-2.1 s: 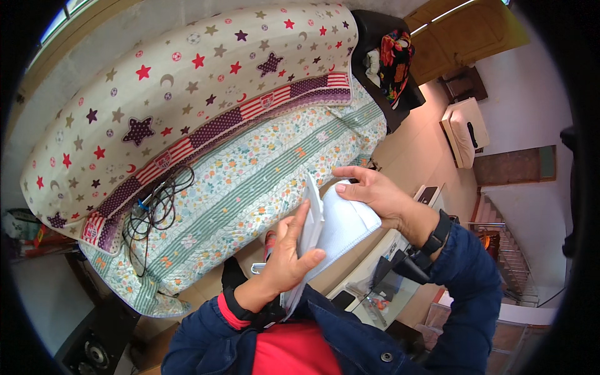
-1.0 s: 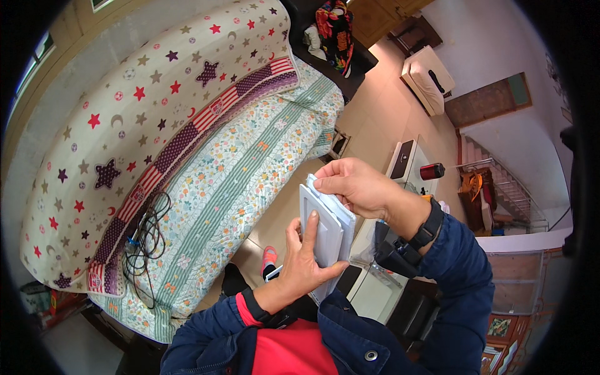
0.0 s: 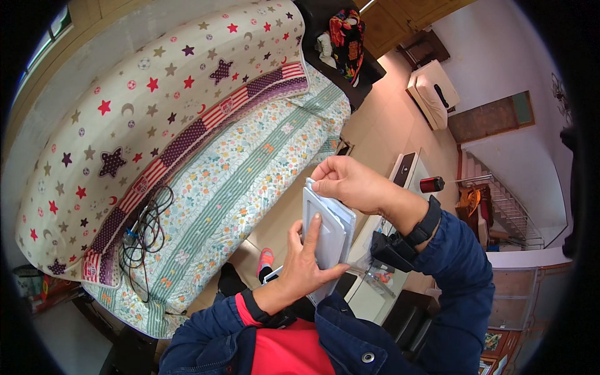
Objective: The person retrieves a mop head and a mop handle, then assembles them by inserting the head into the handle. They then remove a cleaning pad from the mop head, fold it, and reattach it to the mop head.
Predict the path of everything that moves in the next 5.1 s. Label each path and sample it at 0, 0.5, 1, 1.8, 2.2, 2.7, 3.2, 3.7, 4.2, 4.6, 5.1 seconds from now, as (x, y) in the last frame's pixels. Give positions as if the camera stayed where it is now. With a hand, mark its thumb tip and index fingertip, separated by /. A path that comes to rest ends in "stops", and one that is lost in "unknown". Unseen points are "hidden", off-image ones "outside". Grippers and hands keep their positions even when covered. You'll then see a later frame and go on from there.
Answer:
flat mop with grey head and handle: (325, 244) (319, 244) (319, 250) (309, 253) (308, 251) (303, 250) (304, 246) (308, 245) (304, 246) (298, 251) (298, 260)
grey and white cleaning pad: (347, 230) (341, 230) (339, 238) (331, 238) (330, 239) (323, 239) (323, 238) (327, 237) (315, 235) (309, 245) (312, 255)
left hand: (346, 270)/(315, 213) (340, 271)/(307, 213) (338, 270)/(304, 219) (333, 266)/(295, 218) (334, 266)/(293, 220) (328, 262)/(287, 216) (328, 257)/(288, 211) (332, 256)/(292, 211) (327, 261)/(288, 212) (314, 268)/(279, 213) (312, 273)/(275, 213)
right hand: (311, 188)/(312, 185) (303, 189)/(305, 181) (301, 198)/(302, 187) (291, 195)/(289, 191) (288, 194)/(287, 187) (290, 206)/(283, 189) (294, 202)/(289, 190) (294, 202)/(296, 189) (302, 210)/(295, 201) (293, 209)/(287, 208) (289, 220)/(285, 217)

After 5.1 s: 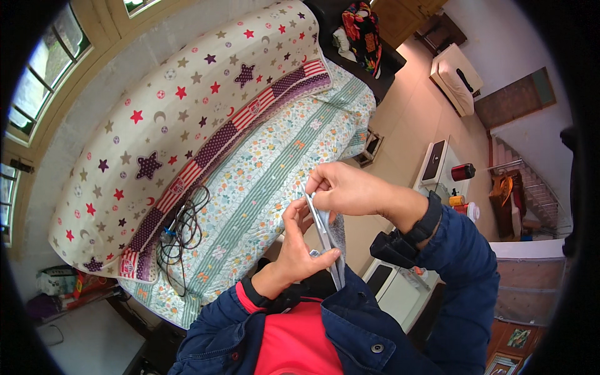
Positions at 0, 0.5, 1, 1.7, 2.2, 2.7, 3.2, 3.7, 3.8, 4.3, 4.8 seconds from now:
flat mop with grey head and handle: (325, 240) (308, 237) (274, 191) (294, 198) (315, 183) (298, 185) (283, 199) (261, 212) (258, 215) (259, 221) (262, 224)
grey and white cleaning pad: (337, 234) (321, 230) (298, 224) (300, 183) (311, 183) (287, 191) (271, 197) (249, 213) (246, 216) (246, 222) (252, 230)
left hand: (339, 253)/(303, 197) (315, 234)/(291, 180) (296, 195)/(296, 175) (327, 224)/(268, 154) (339, 219)/(272, 157) (313, 220)/(276, 173) (269, 182)/(275, 191) (246, 196)/(247, 190) (242, 200)/(241, 200) (238, 205)/(239, 213) (243, 205)/(235, 214)
right hand: (314, 201)/(311, 200) (301, 186)/(293, 185) (300, 175)/(305, 159) (304, 188)/(317, 173) (337, 222)/(314, 148) (297, 225)/(292, 147) (274, 236)/(284, 157) (253, 248)/(260, 173) (252, 250)/(257, 175) (253, 254)/(255, 182) (254, 256)/(257, 184)

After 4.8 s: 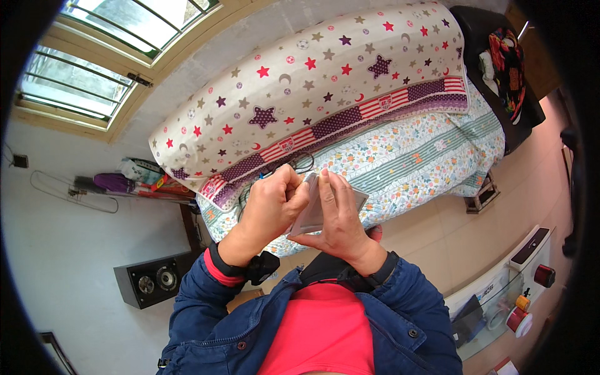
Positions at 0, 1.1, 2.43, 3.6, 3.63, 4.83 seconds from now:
flat mop with grey head and handle: (313, 208) (311, 208) (324, 206) (402, 221) (406, 223) (449, 259)
grey and white cleaning pad: (302, 208) (297, 207) (315, 203) (409, 221) (412, 223) (461, 261)
left hand: (305, 183)/(296, 187) (310, 184)/(301, 187) (313, 173)/(339, 159) (413, 234)/(418, 197) (418, 236)/(422, 194) (461, 275)/(453, 217)
right hand: (294, 232)/(324, 170) (297, 233)/(324, 173) (307, 232)/(336, 172) (430, 187)/(439, 169) (426, 190)/(440, 173) (478, 240)/(491, 201)

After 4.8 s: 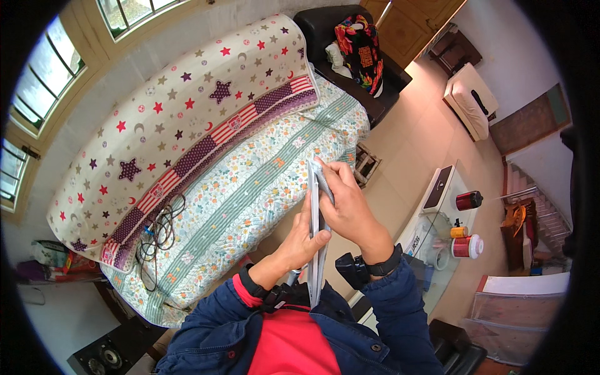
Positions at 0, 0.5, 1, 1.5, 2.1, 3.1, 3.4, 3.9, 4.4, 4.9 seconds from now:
flat mop with grey head and handle: (313, 228) (311, 229) (317, 232) (317, 234) (319, 238) (318, 241) (318, 241) (312, 245) (312, 246) (320, 247)
grey and white cleaning pad: (322, 223) (320, 225) (326, 228) (327, 231) (329, 235) (329, 235) (329, 237) (328, 238) (328, 237) (334, 239)
left hand: (329, 235)/(303, 192) (323, 235)/(305, 193) (334, 238)/(306, 193) (338, 239)/(304, 197) (342, 249)/(306, 202) (337, 250)/(305, 199) (337, 252)/(306, 200) (328, 256)/(304, 204) (327, 255)/(307, 207) (317, 224)/(315, 180)
right hand: (325, 195)/(318, 155) (330, 202)/(316, 160) (331, 194)/(319, 154) (326, 193)/(318, 159) (332, 201)/(319, 166) (330, 189)/(331, 158) (329, 191)/(323, 174) (320, 207)/(315, 188) (318, 206)/(315, 189) (328, 220)/(326, 202)

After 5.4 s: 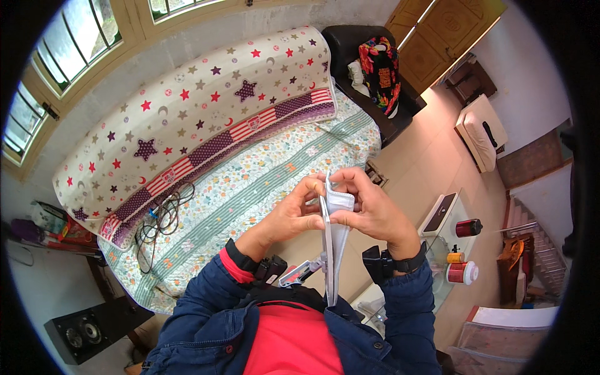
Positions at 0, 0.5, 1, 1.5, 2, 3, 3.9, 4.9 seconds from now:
flat mop with grey head and handle: (328, 244) (325, 243) (342, 221) (363, 230) (349, 225) (345, 227) (342, 233) (347, 234)
grey and white cleaning pad: (339, 234) (342, 239) (351, 205) (373, 219) (362, 216) (350, 220) (345, 224) (359, 226)
left hand: (322, 226)/(323, 191) (316, 201)/(326, 182) (328, 211)/(328, 193) (351, 227)/(356, 214) (343, 227)/(353, 210) (338, 229)/(350, 218) (334, 225)/(336, 222) (344, 230)/(369, 220)
right hand: (331, 216)/(331, 182) (335, 222)/(340, 183) (351, 229)/(356, 212) (376, 233)/(382, 227) (367, 229)/(374, 222) (354, 232)/(362, 217) (350, 234)/(355, 221) (339, 230)/(347, 217)

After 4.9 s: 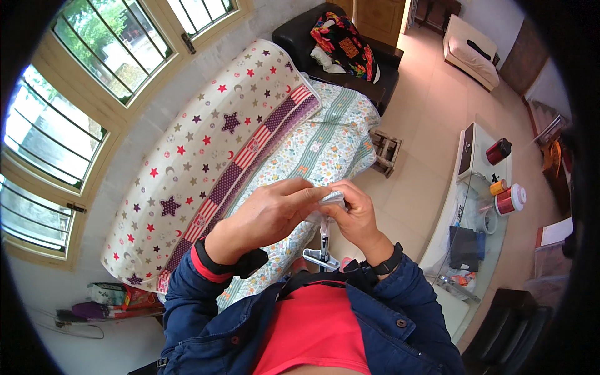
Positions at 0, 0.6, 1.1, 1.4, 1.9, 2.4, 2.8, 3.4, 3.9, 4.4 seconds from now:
left hand: (310, 208)/(328, 190) (313, 203)/(320, 193) (309, 203)/(314, 194) (308, 195)/(311, 191) (305, 192)/(305, 190) (309, 199)/(312, 191) (315, 197)/(317, 190) (308, 211)/(319, 192) (309, 212)/(317, 190) (310, 215)/(313, 196)
right hand: (318, 209)/(322, 195) (317, 206)/(320, 191) (314, 210)/(315, 184) (313, 210)/(315, 180) (311, 208)/(312, 177) (313, 206)/(313, 177) (313, 205)/(313, 180) (317, 206)/(323, 184) (322, 206)/(323, 180) (332, 206)/(333, 189)

